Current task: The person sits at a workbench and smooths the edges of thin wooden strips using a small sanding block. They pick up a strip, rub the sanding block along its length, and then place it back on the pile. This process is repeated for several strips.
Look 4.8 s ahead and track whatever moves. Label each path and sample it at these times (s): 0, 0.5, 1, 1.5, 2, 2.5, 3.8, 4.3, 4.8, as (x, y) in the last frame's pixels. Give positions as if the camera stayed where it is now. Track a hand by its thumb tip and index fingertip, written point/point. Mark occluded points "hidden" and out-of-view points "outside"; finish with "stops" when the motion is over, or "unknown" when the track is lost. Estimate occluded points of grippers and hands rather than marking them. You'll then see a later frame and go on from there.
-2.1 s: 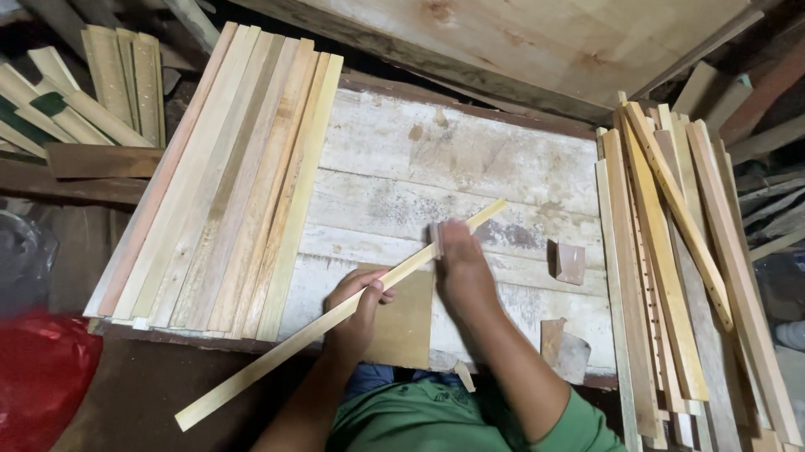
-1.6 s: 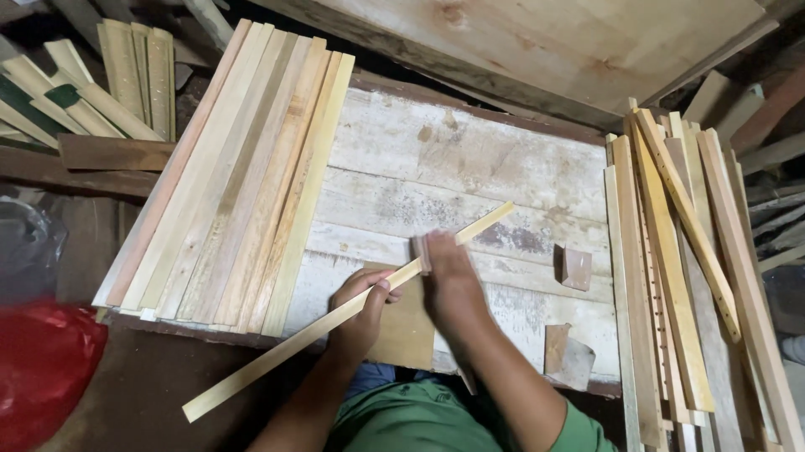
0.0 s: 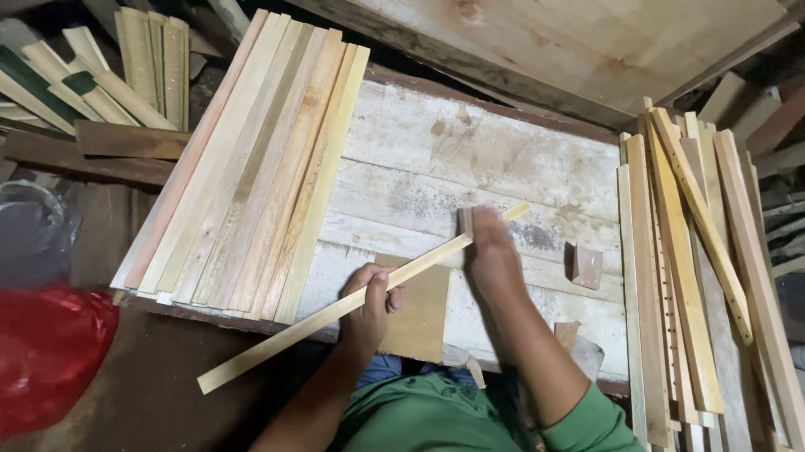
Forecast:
small brown sanding block: (469, 225) (469, 225) (458, 232) (445, 242) (440, 252) (417, 267) (521, 215) (528, 218) (497, 222)
left hand: (385, 272)/(401, 276) (383, 270)/(400, 273) (403, 274)/(401, 264) (390, 270)/(399, 272) (397, 275)/(396, 275) stops
right hand: (466, 246)/(465, 214) (475, 244)/(476, 212) (457, 252)/(459, 219) (457, 260)/(455, 235) (442, 270)/(443, 234) (427, 288)/(418, 250) (528, 231)/(529, 204) (532, 236)/(538, 210) (506, 240)/(508, 209)

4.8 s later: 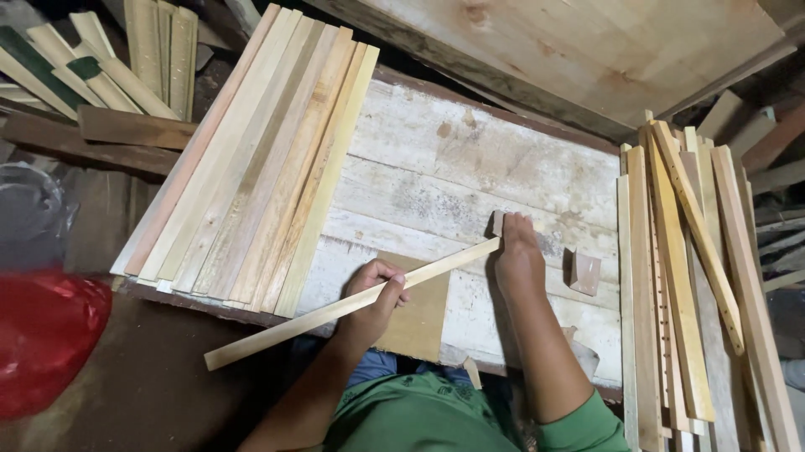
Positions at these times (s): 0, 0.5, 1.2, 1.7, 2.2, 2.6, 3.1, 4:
thin pale wooden strip with holes: (372, 295) (380, 292) (384, 287) (386, 288) (387, 287) (385, 291) (382, 291) (322, 166)
small brown sanding block: (501, 226) (467, 234) (431, 274) (434, 268) (456, 261) (536, 234) (527, 235) (495, 295)
left hand: (399, 277)/(396, 279) (400, 277)/(399, 278) (414, 282)/(404, 275) (410, 281)/(405, 280) (413, 284)/(408, 282) (418, 290)/(414, 283) (416, 293)/(413, 288) (435, 267)/(430, 258)
right hand: (508, 244)/(511, 213) (477, 259)/(479, 222) (440, 303)/(434, 263) (444, 296)/(442, 255) (461, 287)/(463, 249) (540, 252)/(548, 227) (532, 252)/(535, 226) (467, 300)/(472, 289)

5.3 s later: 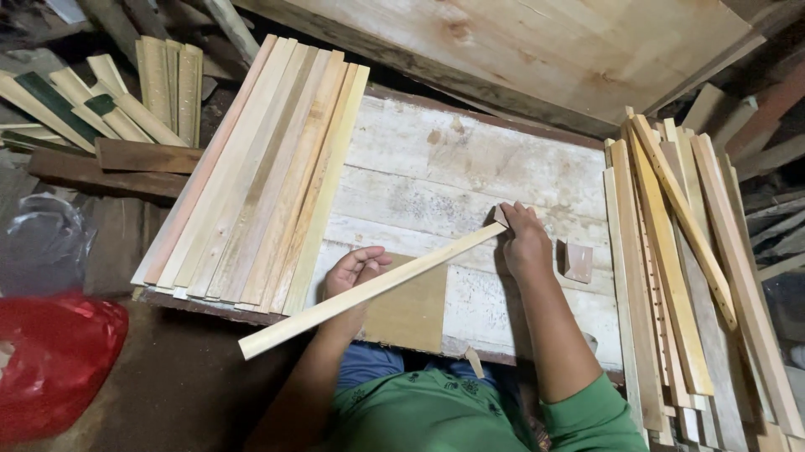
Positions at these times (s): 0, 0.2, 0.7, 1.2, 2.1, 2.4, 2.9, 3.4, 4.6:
thin pale wooden strip with holes: (380, 284) (376, 270) (388, 264) (385, 268) (385, 270) (374, 274) (372, 275) (384, 269) (390, 264)
small brown sanding block: (502, 217) (502, 212) (471, 227) (492, 230) (432, 256) (506, 213) (502, 217) (474, 227) (454, 223)
left hand: (375, 264)/(379, 248) (398, 291)/(391, 252) (379, 256)/(389, 262) (375, 257)/(388, 268) (377, 259)/(387, 280) (377, 259)/(389, 276) (375, 261)/(389, 269) (373, 260)/(385, 266) (382, 257)/(390, 266)
right hand: (514, 237)/(502, 205) (511, 231)/(505, 200) (481, 253)/(478, 219) (494, 250)/(505, 225) (452, 281)/(437, 243) (513, 233)/(518, 203) (501, 237)/(512, 205) (478, 249)/(476, 216) (458, 244)/(457, 209)

